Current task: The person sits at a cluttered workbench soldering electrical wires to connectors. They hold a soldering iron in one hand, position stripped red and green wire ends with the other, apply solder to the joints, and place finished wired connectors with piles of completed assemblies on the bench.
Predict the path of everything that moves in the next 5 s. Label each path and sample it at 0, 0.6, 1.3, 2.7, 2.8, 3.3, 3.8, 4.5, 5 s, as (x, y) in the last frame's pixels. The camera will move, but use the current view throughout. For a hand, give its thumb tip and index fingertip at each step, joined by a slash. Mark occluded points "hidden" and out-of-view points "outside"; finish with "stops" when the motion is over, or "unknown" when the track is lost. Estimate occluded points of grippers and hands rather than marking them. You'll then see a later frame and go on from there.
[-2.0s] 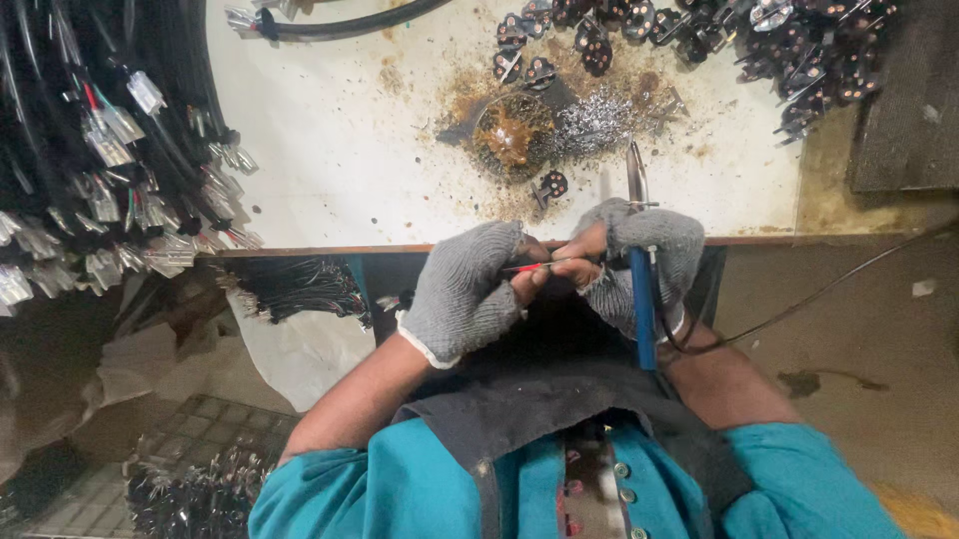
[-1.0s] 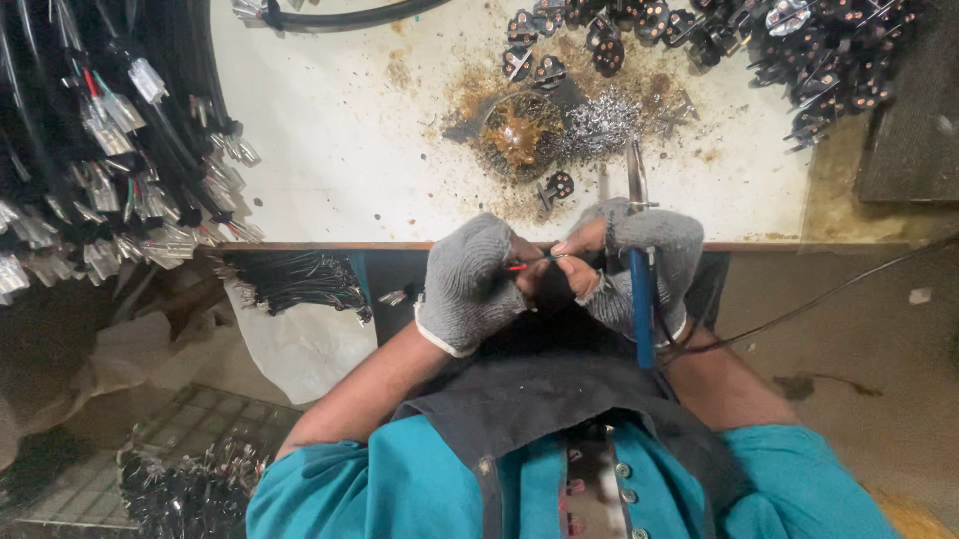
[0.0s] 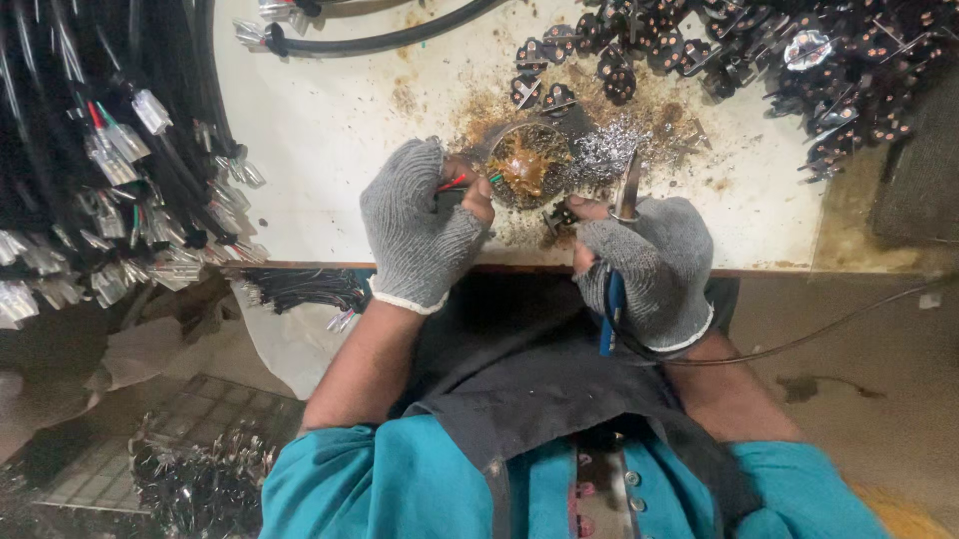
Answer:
blue-handled soldering iron: (619, 258) (608, 271) (634, 313) (616, 327) (614, 328) (627, 327) (615, 328) (641, 301) (622, 275)
black cable with red and green wires: (457, 183) (475, 268) (527, 260) (544, 261) (543, 260) (533, 260) (538, 259) (532, 262) (532, 265)
round black connector: (563, 214) (553, 234) stops
left hand: (481, 185)/(463, 183) (503, 258)/(490, 262) (539, 273)/(532, 258) (537, 263)/(529, 256) (537, 266)/(533, 254) (541, 263)/(530, 253) (546, 267)/(532, 244) (545, 270)/(536, 249) (552, 269)/(530, 252)
right hand: (582, 246)/(582, 237) (549, 261)/(571, 247) (586, 314)/(604, 266) (595, 317)/(594, 304) (592, 310)/(583, 294) (599, 314)/(598, 292) (579, 296)/(598, 332) (593, 288)/(618, 260) (569, 263)/(568, 244)

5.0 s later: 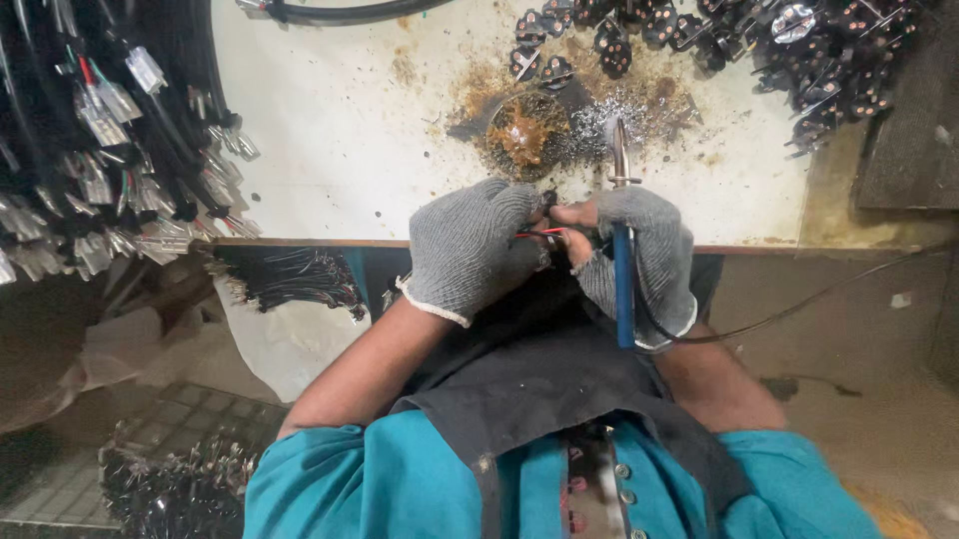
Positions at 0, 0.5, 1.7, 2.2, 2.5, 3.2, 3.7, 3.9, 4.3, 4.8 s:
blue-handled soldering iron: (622, 240) (637, 242) (648, 251) (652, 255) (673, 264) (650, 229) (644, 235) (642, 248) (649, 266) (596, 251)
black cable with red and green wires: (532, 234) (536, 232) (548, 255) (549, 257) (482, 228) (443, 143) (449, 144) (442, 199) (532, 281) (519, 241)
round black connector: (545, 207) (547, 206) (546, 206) (528, 200) (471, 163) (442, 81) (443, 84) (439, 125) (562, 247) (540, 229)
left hand: (550, 240)/(529, 223) (544, 237)/(531, 216) (559, 264)/(547, 258) (557, 264)/(533, 256) (509, 216)/(484, 230) (474, 139)/(454, 144) (473, 141)/(459, 142) (475, 187)/(452, 198) (540, 303)/(539, 294) (532, 249)/(518, 234)
right hand: (568, 230)/(568, 210) (554, 232)/(573, 213) (567, 255)/(576, 246) (567, 269)/(578, 255) (589, 235)/(599, 237) (585, 202)/(589, 197) (581, 210)/(590, 202) (577, 225)/(587, 214) (557, 267)/(575, 231) (550, 230)/(560, 214)

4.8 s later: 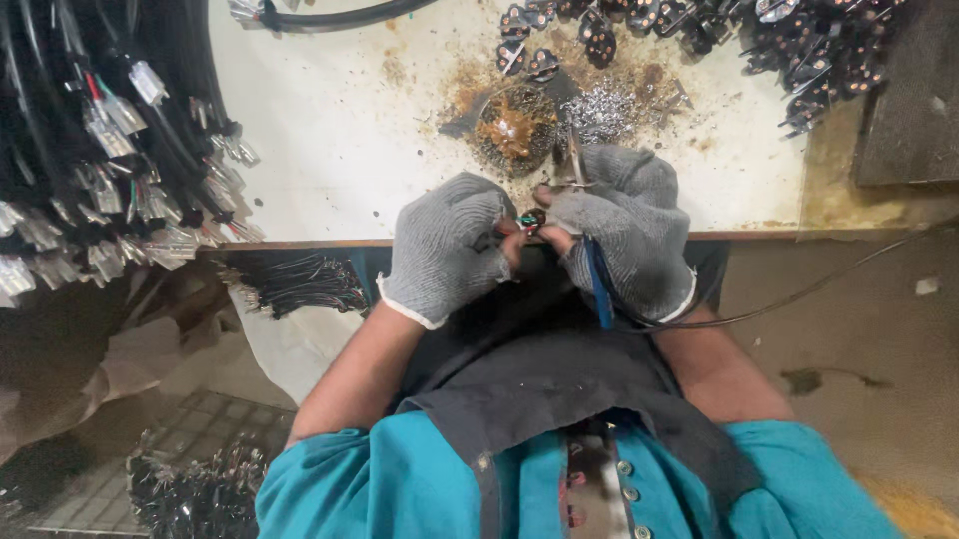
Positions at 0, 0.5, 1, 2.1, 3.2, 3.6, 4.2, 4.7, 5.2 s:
blue-handled soldering iron: (587, 240) (593, 239) (593, 243) (596, 291) (604, 298) (601, 298) (608, 295) (622, 253) (622, 238)
black cable with red and green wires: (512, 234) (517, 223) (516, 224) (523, 217) stops
left hand: (526, 241)/(510, 226) (523, 234)/(511, 217) (522, 228)/(514, 214) (525, 226)/(521, 210) stops
right hand: (541, 220)/(550, 204) (547, 225)/(553, 214) (543, 228)/(556, 219) (567, 284)/(560, 268) (581, 290)/(572, 275) (577, 301)/(561, 281) (575, 282)/(575, 266) (582, 256)/(595, 231) (568, 229)/(566, 218)

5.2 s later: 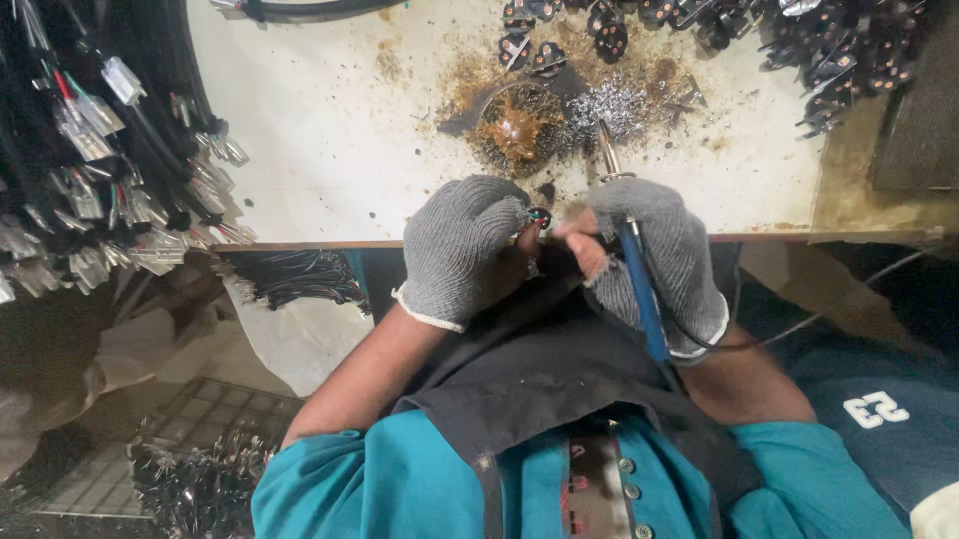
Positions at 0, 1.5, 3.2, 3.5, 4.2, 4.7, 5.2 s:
blue-handled soldering iron: (631, 247) (606, 248) (642, 229) (623, 236) (597, 257) (597, 253) (891, 92)
black cable with red and green wires: (527, 222) (527, 228) (447, 180) hidden hidden hidden hidden
round black connector: (539, 217) (535, 219) (552, 74) hidden hidden hidden hidden
left hand: (533, 226)/(528, 217) (525, 228)/(521, 215) (424, 199)/(407, 190) unknown
right hand: (574, 236)/(572, 226) (558, 231)/(551, 214) (579, 222)/(575, 204) (581, 221)/(575, 217) (571, 244)/(562, 223) (569, 249)/(558, 235) (753, 78)/(847, 35)

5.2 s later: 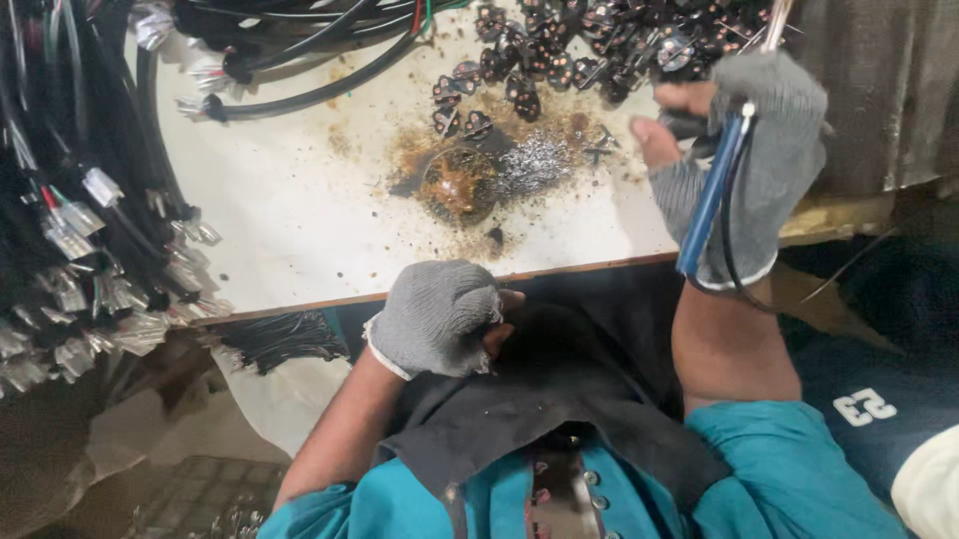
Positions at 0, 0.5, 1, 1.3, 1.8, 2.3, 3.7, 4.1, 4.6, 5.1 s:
blue-handled soldering iron: (737, 132) (732, 115) (579, 282) (580, 286) (586, 261) (562, 252) (552, 264) (552, 261) (551, 266) (553, 270)
round black connector: hidden hidden (507, 267) (506, 269) (514, 272) (509, 230) (490, 245) (492, 244) (495, 245) (497, 250)
black cable with red and green wires: hidden hidden hidden hidden hidden hidden hidden hidden outside (277, 238)
left hand: (502, 333)/(514, 305) (507, 324)/(513, 293) (513, 293)/(500, 272) (513, 298)/(508, 268) (491, 306)/(503, 280) (480, 320)/(506, 273) (617, 530)/(648, 524) (177, 143)/(133, 129) outside (262, 233)/(258, 222)
right hand: (634, 129)/(694, 92) (656, 104)/(681, 87) (532, 268)/(548, 251) (521, 268)/(528, 265) (507, 277)/(533, 260) (523, 241)/(520, 223) (497, 263)/(514, 244) (497, 258)/(514, 236) (500, 258)/(517, 244) (503, 267)/(520, 250)

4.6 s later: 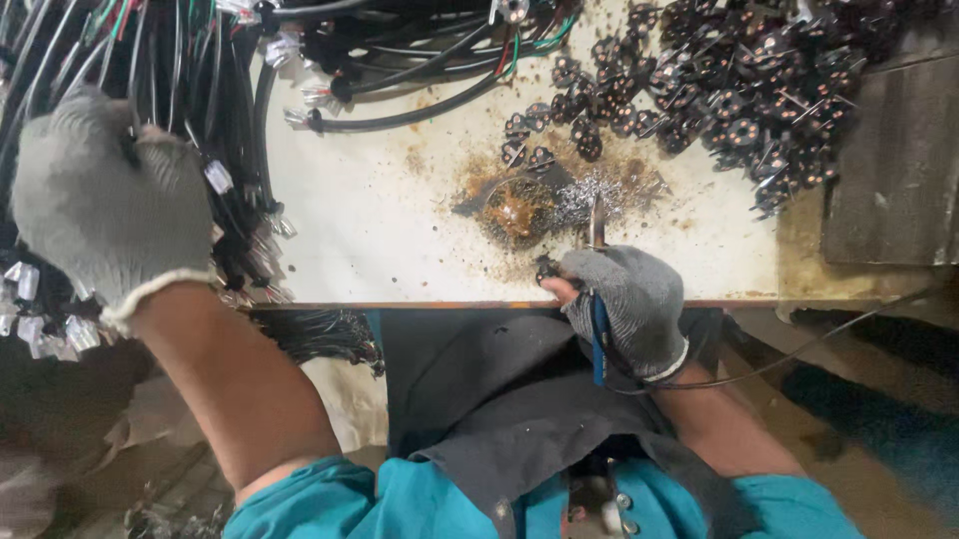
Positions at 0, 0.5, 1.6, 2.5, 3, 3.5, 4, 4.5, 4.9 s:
blue-handled soldering iron: (596, 295) (599, 299) (613, 334) (659, 321) (659, 300) (662, 311) (660, 310) (650, 302) (649, 297)
black cable with red and green wires: (132, 127) (354, 238) (499, 283) (523, 333) (544, 324) (526, 326) (515, 326) (506, 322) (554, 293)
left hand: (132, 160)/(117, 129) (342, 231)/(342, 222) (429, 294)/(434, 287) unknown
right hand: (549, 282)/(567, 271) (550, 290)/(569, 277) (550, 321)/(576, 291) (580, 297)/(608, 279) (583, 277)/(614, 253) (585, 287)/(623, 257) (579, 293)/(620, 259) (563, 309)/(613, 271) (583, 276)/(640, 244)

